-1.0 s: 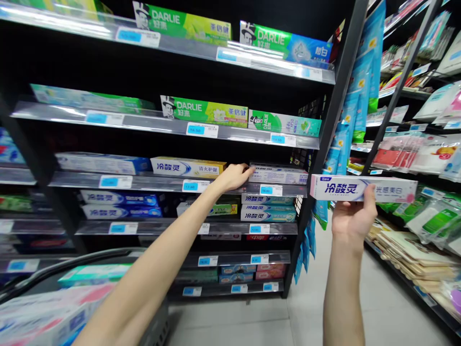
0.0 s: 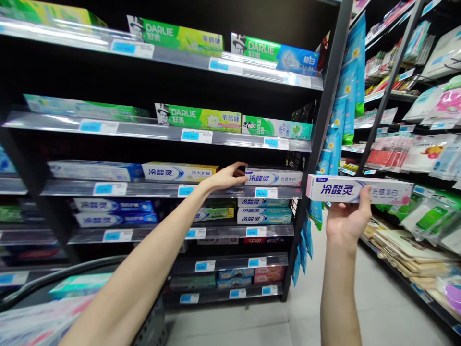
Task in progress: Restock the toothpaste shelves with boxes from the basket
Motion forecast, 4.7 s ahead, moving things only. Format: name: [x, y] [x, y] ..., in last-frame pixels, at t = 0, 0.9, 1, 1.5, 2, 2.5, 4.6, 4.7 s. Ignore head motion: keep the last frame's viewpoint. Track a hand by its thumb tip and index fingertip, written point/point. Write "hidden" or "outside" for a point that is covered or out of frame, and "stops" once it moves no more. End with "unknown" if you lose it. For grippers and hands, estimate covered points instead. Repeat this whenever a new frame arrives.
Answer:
white and pink toothpaste box: [359, 190] [331, 186] [314, 186] [262, 169] [262, 161] [268, 163] hidden hidden
left hand: [248, 179]/[247, 168] [256, 175]/[257, 166] [268, 184]/[269, 173] [243, 170]/[239, 161] [246, 160]/[244, 153] [249, 163]/[251, 155] [248, 159]/[248, 160] [249, 161]/[247, 162]
right hand: [370, 184]/[363, 181] [337, 180]/[330, 180] [317, 180]/[314, 180] [303, 185]/[305, 180] [291, 199]/[286, 197] [295, 201]/[290, 197] [261, 229]/[253, 224] [256, 231]/[248, 227]

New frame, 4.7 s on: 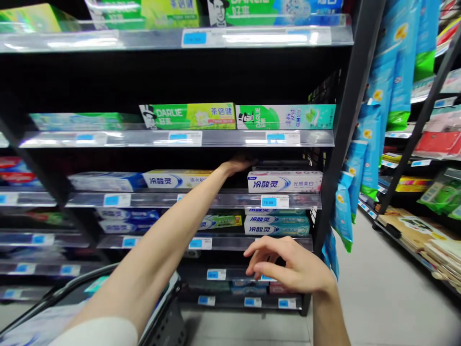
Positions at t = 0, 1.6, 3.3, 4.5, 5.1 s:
left hand: [256, 161]/[255, 162] [256, 166]/[261, 163] [258, 161]/[264, 162] [78, 331]/[127, 287] [100, 317]/[133, 282]
right hand: [252, 269]/[243, 260] [245, 283]/[240, 267] [248, 278]/[241, 264] [193, 332]/[196, 290] [198, 314]/[201, 288]

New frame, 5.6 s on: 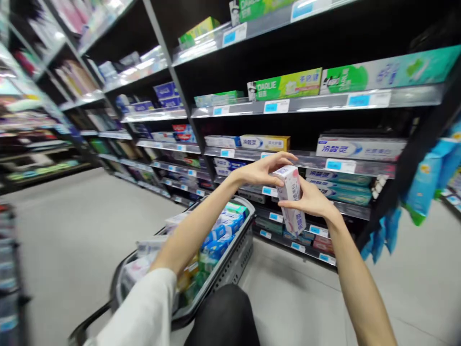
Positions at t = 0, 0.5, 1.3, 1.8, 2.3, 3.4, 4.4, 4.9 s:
white and pink toothpaste box: [291, 200] [352, 173] [310, 164] [313, 164] [315, 165] [331, 168] [336, 127] [342, 130]
left hand: [286, 186]/[298, 162] [307, 167]/[311, 155] [272, 151]/[272, 146] [265, 152]/[274, 146] [266, 150]/[276, 147] [289, 154]/[291, 151] [315, 118]/[308, 119] [318, 132]/[319, 120]
right hand: [281, 203]/[286, 181] [374, 155]/[368, 160] [357, 157]/[359, 151] [389, 161]/[367, 153] [387, 159]/[373, 153] [415, 166]/[395, 154] [373, 174]/[375, 175] [371, 175]/[369, 179]

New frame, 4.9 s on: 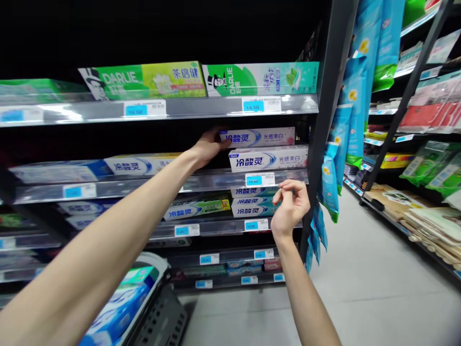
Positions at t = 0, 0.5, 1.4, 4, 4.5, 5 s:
white and pink toothpaste box: hidden hidden hidden [37, 342] [116, 281] [168, 207]
left hand: [232, 142]/[231, 128] [239, 148]/[241, 139] [244, 143]/[246, 142] unknown
right hand: [285, 186]/[284, 192] [276, 189]/[273, 196] [267, 191]/[264, 200] outside/[96, 307] [127, 266]/[154, 249] [201, 191]/[217, 182]

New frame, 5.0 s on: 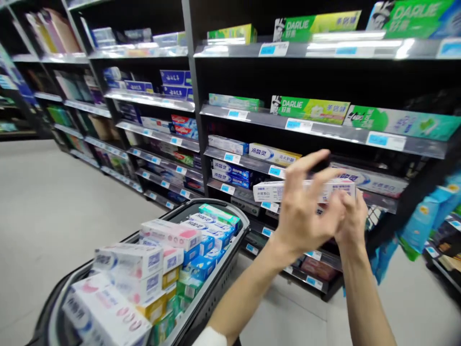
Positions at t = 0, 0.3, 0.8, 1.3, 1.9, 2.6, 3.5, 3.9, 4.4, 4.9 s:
white and pink toothpaste box: [304, 191] [332, 185] [321, 189] [320, 193] [319, 193] [319, 193] [322, 186] [325, 183] [327, 184] [331, 186]
left hand: [341, 191]/[350, 173] [282, 159]/[268, 145] [267, 167]/[285, 169] [264, 169]/[283, 172] [265, 168]/[281, 172] [268, 169]/[281, 170] [268, 163]/[278, 164] [275, 166]/[280, 165] [289, 185]/[286, 166] [299, 181]/[296, 174]
right hand: [339, 191]/[338, 188] [386, 201]/[376, 179] [337, 200]/[359, 178] [335, 208]/[359, 188] [335, 207]/[360, 187] [332, 208]/[359, 187] [334, 202]/[360, 176] [347, 192]/[354, 183] [365, 190]/[351, 197] [372, 190]/[356, 195]

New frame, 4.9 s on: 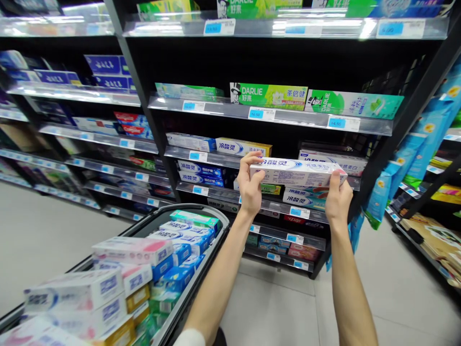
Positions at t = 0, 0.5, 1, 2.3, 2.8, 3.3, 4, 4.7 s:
white and pink toothpaste box: [297, 172] [297, 172] [299, 171] [309, 172] [317, 174] [314, 172] [303, 168] [305, 167]
left hand: [264, 171]/[261, 164] [275, 171]/[264, 164] [265, 168]/[263, 164] [275, 186]/[275, 162] [292, 187]/[282, 159] [290, 185]/[269, 149] [281, 178]/[258, 146] [281, 180]/[258, 147]
right hand: [335, 171]/[324, 178] [334, 171]/[324, 176] [338, 171]/[327, 175] [352, 171]/[339, 167] [361, 171]/[348, 175] [355, 172]/[343, 170] [343, 170]/[335, 175] [346, 170]/[335, 175]

